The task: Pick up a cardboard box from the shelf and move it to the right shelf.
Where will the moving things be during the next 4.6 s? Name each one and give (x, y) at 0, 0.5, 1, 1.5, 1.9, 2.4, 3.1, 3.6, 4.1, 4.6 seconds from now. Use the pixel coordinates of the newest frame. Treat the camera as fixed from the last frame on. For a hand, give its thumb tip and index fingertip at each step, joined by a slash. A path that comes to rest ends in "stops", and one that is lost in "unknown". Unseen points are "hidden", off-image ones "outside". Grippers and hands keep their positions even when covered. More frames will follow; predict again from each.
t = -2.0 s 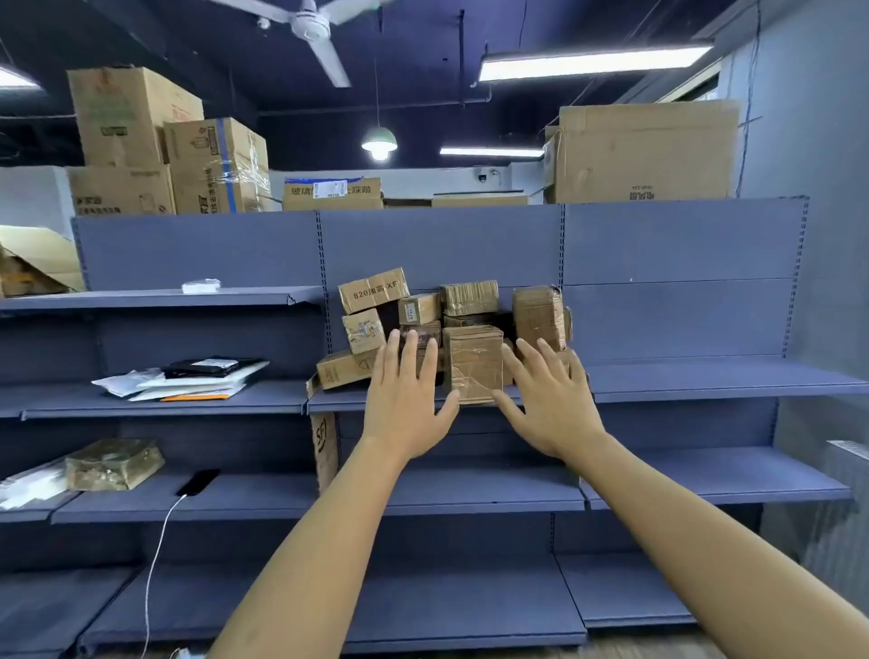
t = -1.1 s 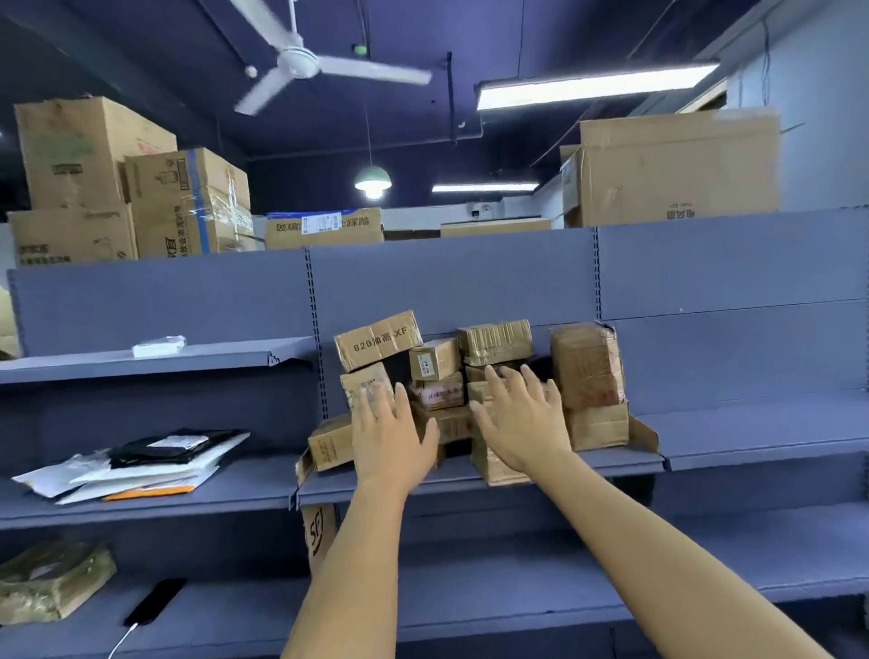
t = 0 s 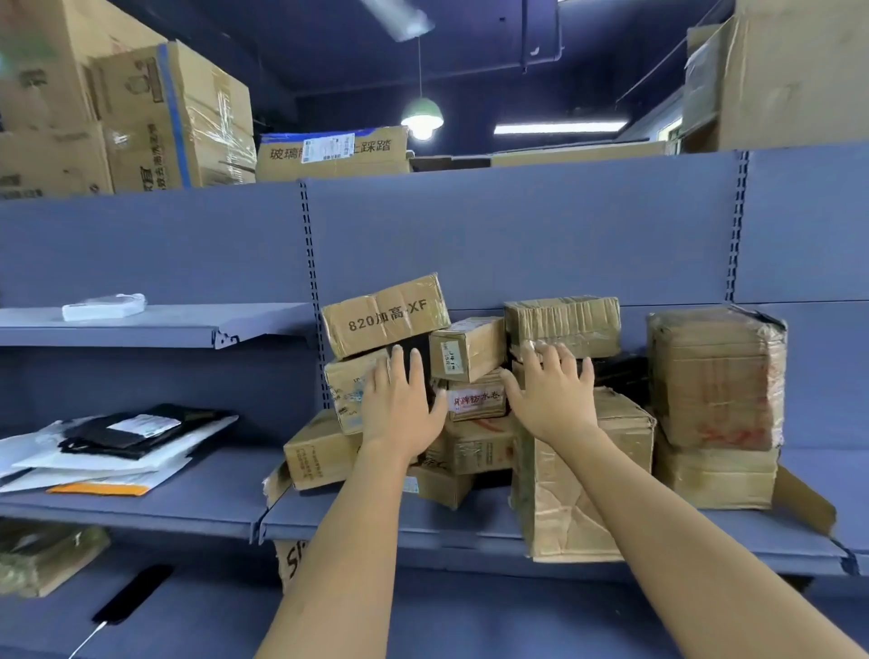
cardboard box with yellow tape: (386, 315) (386, 315) (386, 315) (379, 315) (378, 320) (372, 308) (402, 278) (421, 304) (476, 382) (608, 380)
left hand: (441, 383)/(411, 343) (401, 356)/(381, 313) (346, 342)/(339, 297) (348, 334)/(335, 287) (351, 341)/(342, 293) (340, 317)/(316, 279) (334, 290)/(365, 293) (352, 314)/(379, 309) (407, 327)/(447, 326) (473, 283)/(480, 275)
right hand: (506, 368)/(526, 341) (422, 352)/(444, 325) (401, 360)/(395, 310) (395, 333)/(363, 284) (394, 342)/(361, 298) (390, 323)/(371, 277) (428, 274)/(436, 268) (438, 311)/(453, 290) (516, 311)/(541, 257) (693, 329)/(683, 317)

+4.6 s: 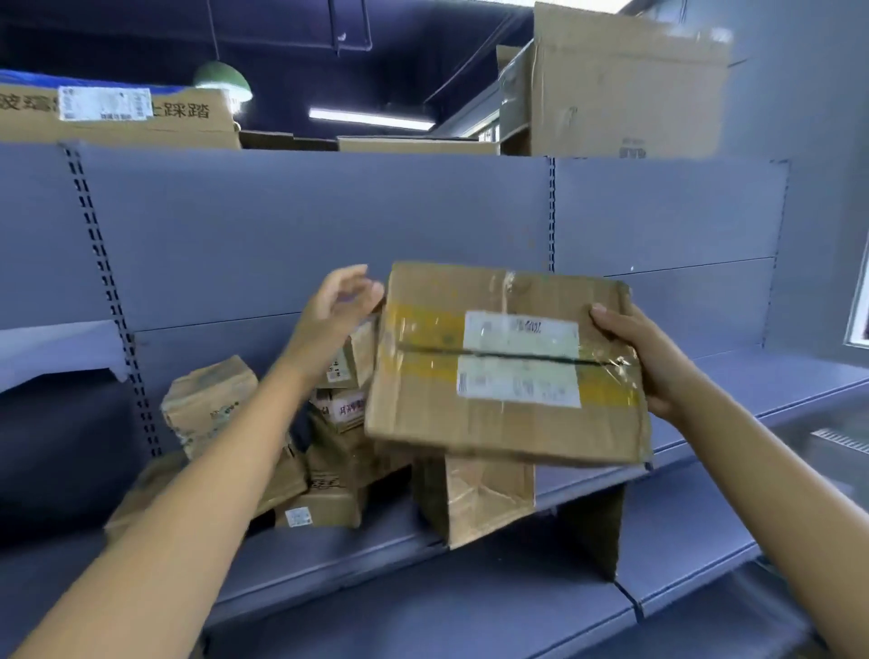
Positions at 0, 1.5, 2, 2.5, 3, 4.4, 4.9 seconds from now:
cardboard box with yellow tape: (508, 363) outside outside (822, 398) (663, 388) (582, 377) (564, 374)
left hand: (382, 281)/(377, 270) (769, 501)/(785, 504) (817, 460)/(830, 466) (740, 401)/(752, 403) (658, 357)/(648, 354) (591, 337)/(586, 321) (576, 331)/(574, 321)
right hand: (585, 309)/(566, 299) outside outside outside/(858, 367) (718, 360)/(695, 346) (635, 400)/(631, 382) (617, 393)/(615, 389)

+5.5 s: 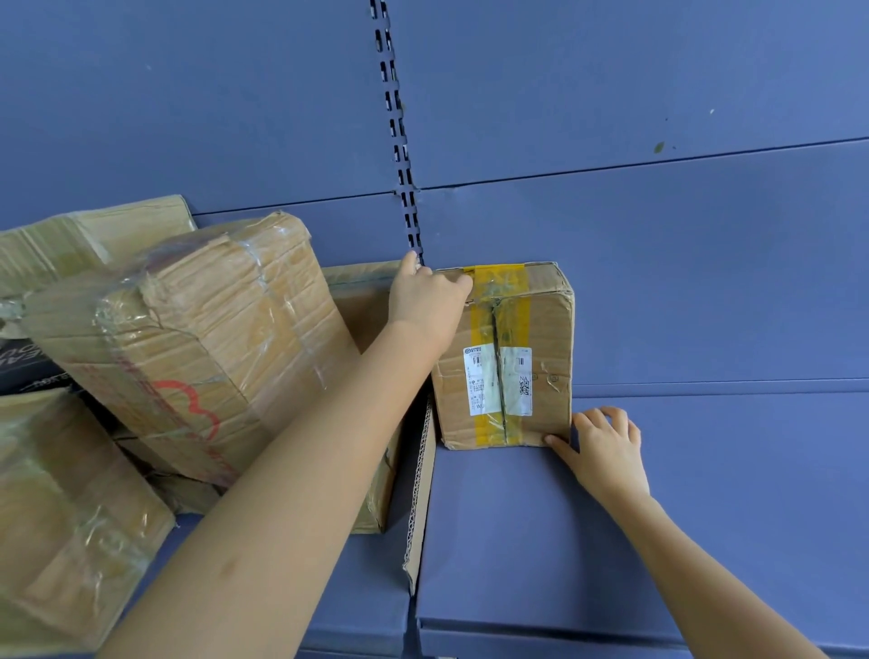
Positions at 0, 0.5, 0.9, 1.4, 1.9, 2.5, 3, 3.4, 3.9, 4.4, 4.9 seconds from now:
cardboard box with yellow tape: (502, 357) (503, 355) (491, 385) stops
left hand: (444, 309)/(451, 284) (444, 310)/(451, 282) (422, 312)/(430, 266) (376, 459)/(369, 368) outside outside outside outside outside outside outside
right hand: (550, 433)/(574, 436) (559, 427)/(568, 406) (573, 460)/(575, 412) (428, 482)/(410, 431) outside outside outside outside outside outside outside

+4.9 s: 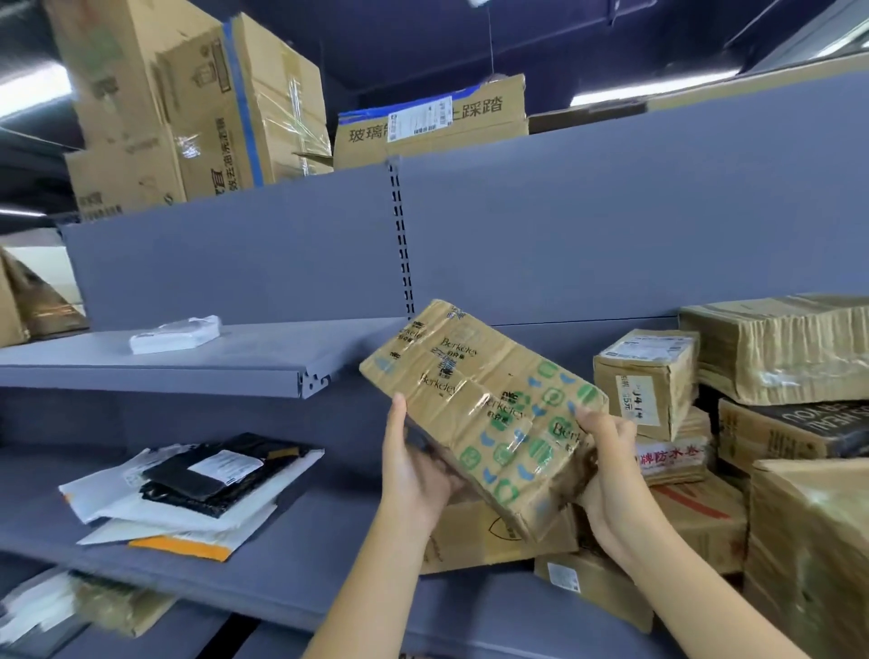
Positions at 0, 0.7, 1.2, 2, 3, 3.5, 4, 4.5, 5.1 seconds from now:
narrow cardboard box with green and blue icons: (486, 414) (492, 419) (518, 431) outside hidden hidden hidden hidden outside
left hand: (408, 393)/(442, 401) (448, 370)/(417, 365) (446, 362)/(502, 363) (739, 495)/(787, 510) unknown
right hand: (570, 407)/(580, 418) (503, 463)/(541, 357) (556, 434)/(554, 384) outside unknown

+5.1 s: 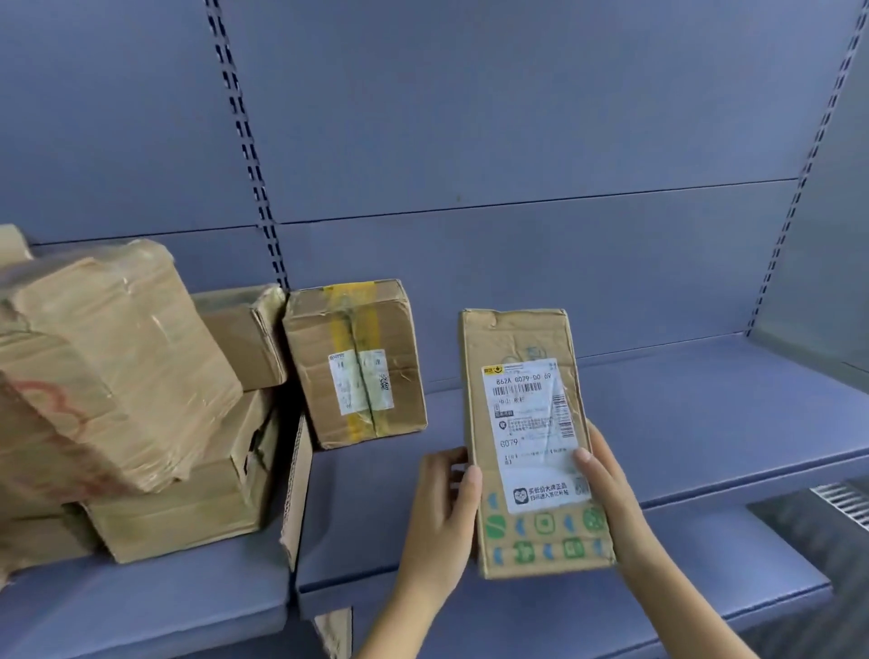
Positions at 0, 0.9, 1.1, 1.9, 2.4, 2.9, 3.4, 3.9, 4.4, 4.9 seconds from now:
narrow cardboard box with green and blue icons: (534, 442) (473, 365) (463, 356) (457, 347) (460, 346) (457, 344) (459, 345) (459, 345) hidden hidden
left hand: (472, 469)/(480, 459) (442, 411)/(453, 426) (436, 402)/(440, 421) (429, 395)/(414, 383) (445, 324)/(439, 288) (435, 314)/(431, 292) (419, 391)/(396, 335) (351, 461)/(305, 398) outside unknown
right hand: (566, 454)/(553, 408) (499, 400)/(504, 362) (489, 386)/(493, 352) (483, 388)/(490, 351) (481, 455)/(467, 406) (491, 433)/(468, 400) (491, 475)/(476, 419) (464, 471)/(454, 424) outside/(13, 640) unknown

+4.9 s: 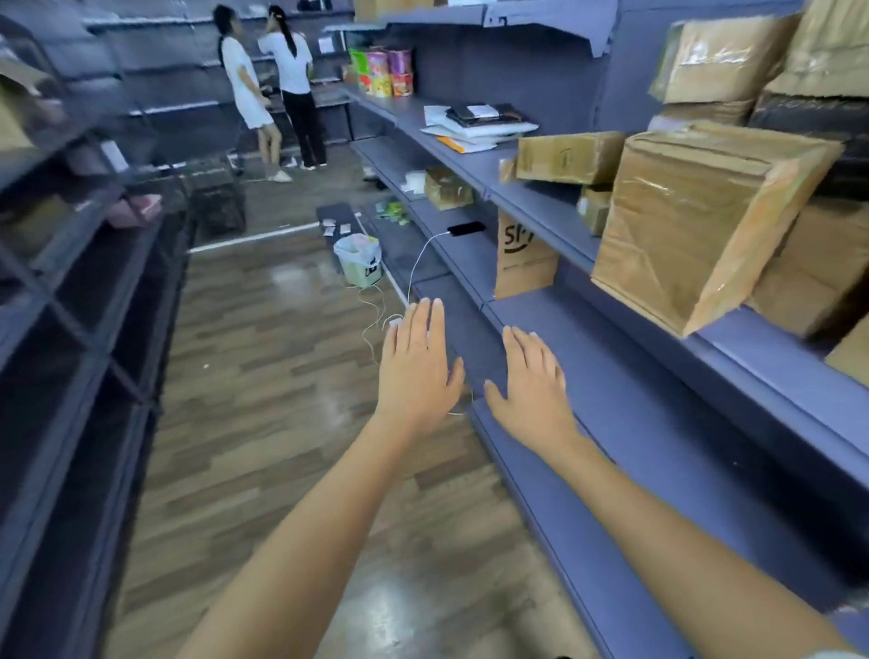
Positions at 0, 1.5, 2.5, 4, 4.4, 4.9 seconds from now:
flat cardboard box with shield logo: (568, 156) (568, 156) (531, 91) (549, 148) (547, 163) (488, 200)
left hand: (456, 354)/(432, 299) (539, 194)/(545, 142) (521, 112)/(519, 59) (520, 154)/(522, 156) (529, 168)/(530, 168) (509, 210)/(510, 216)
right hand: (487, 378)/(509, 324) (535, 199)/(564, 175) (540, 195)/(571, 184) (539, 162)/(586, 158) (525, 176)/(576, 173) (449, 225)/(488, 233)

